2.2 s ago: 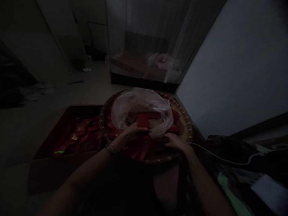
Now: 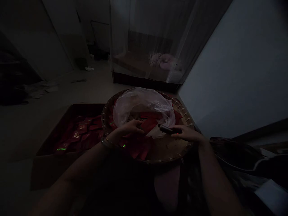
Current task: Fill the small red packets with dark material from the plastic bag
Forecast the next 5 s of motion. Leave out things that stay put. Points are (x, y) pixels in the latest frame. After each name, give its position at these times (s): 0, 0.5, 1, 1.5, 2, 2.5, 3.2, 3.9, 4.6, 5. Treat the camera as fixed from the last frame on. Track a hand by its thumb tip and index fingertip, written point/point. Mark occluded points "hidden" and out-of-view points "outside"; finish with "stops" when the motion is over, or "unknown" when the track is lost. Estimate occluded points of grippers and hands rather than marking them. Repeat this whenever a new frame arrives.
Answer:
black corded heat sealer: (170, 130) (172, 145) stops
small red packet: (148, 125) (130, 129) (122, 126) hidden hidden hidden hidden hidden hidden hidden
small red packet: hidden hidden hidden (146, 117) (145, 115) (145, 115) (141, 117) (143, 116) (143, 116) (127, 106)
left hand: (145, 135)/(148, 129) (125, 129)/(124, 129) (116, 124)/(116, 123) (142, 121)/(143, 120) (138, 120)/(141, 118) (139, 118)/(140, 115) (142, 115)/(144, 117) (141, 114)/(141, 115) (138, 114)/(142, 110) (128, 110)/(126, 103)
right hand: (169, 136)/(166, 131) (161, 126)/(160, 126) (148, 116)/(148, 115) (150, 119)/(150, 119) unknown

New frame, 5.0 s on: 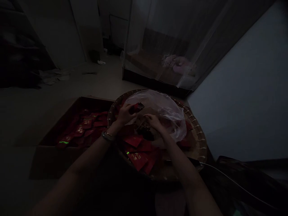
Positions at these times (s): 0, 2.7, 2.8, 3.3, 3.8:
small red packet: (136, 109) (140, 118) (142, 119) stops
left hand: (137, 112)/(136, 105) (142, 122)/(144, 114) (143, 123)/(145, 116) (143, 123)/(145, 117) (143, 124)/(145, 118)

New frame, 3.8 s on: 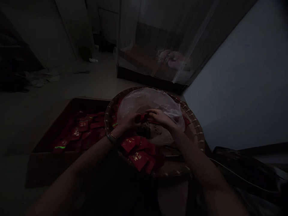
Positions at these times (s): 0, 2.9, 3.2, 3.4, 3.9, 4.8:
small red packet: (141, 118) (139, 117) (140, 118) (141, 117) (139, 119) (142, 127)
right hand: (149, 115)/(145, 113) (144, 136)/(140, 138) unknown

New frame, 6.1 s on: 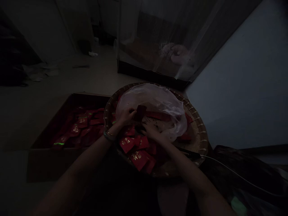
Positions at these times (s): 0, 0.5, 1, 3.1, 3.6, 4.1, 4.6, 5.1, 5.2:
black corded heat sealer: (185, 152) (185, 152) (185, 152) (188, 161) (190, 161) (186, 160) (185, 160) (186, 158) (191, 157)
small red packet: (140, 113) (139, 115) (141, 116) (152, 114) (153, 117) (153, 117) (153, 117) (158, 117) (156, 117)
left hand: (136, 111)/(136, 112) (137, 112)/(137, 112) (138, 113)/(139, 113) (151, 120)/(151, 121) (152, 124)/(151, 124) unknown

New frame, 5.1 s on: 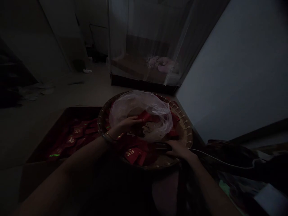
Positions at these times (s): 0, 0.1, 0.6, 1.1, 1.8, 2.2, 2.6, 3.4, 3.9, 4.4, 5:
black corded heat sealer: (167, 146) (169, 144) (166, 124) (164, 123) (163, 122) (163, 123) (162, 124) (163, 125) (170, 145) (172, 147) (172, 147)
small red packet: (144, 117) (143, 117) (154, 127) (155, 127) (155, 128) (154, 127) (153, 127) (154, 128) (122, 134) hidden hidden
pile of red packets: (135, 150) (135, 150) (135, 150) (135, 150) (135, 150) (135, 150) (135, 150) (135, 150) (135, 150) (127, 147) (136, 142)
left hand: (144, 121)/(144, 121) (144, 120)/(145, 121) (159, 131)/(156, 131) (157, 134)/(155, 133) (156, 134)/(154, 134) (155, 133)/(153, 133) (154, 133)/(151, 134) (154, 134)/(151, 134) (117, 135)/(119, 132) (120, 150)/(125, 134) (135, 146)/(135, 133)
right hand: (167, 153)/(163, 145) (168, 150)/(165, 144) (165, 126)/(164, 128) (165, 124)/(165, 128) (164, 125)/(166, 130) (164, 125)/(167, 131) (163, 126)/(166, 132) (165, 127)/(168, 133) (170, 150)/(173, 147) (143, 138)/(141, 139) (142, 126)/(144, 121)

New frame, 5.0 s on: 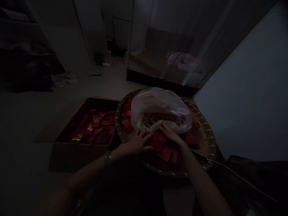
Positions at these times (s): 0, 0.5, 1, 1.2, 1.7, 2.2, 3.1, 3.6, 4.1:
pile of red packets: (162, 147) (152, 148) (150, 147) (149, 147) (147, 149) (146, 147) (147, 150) (146, 149) (145, 148)
right hand: (159, 126)/(160, 122) (153, 142)/(152, 136) (152, 144)/(151, 138) (153, 140)/(151, 137) (127, 139)/(129, 129) (140, 139)/(141, 137) (142, 143)/(137, 140) (143, 143)/(137, 139) (144, 144)/(137, 140)

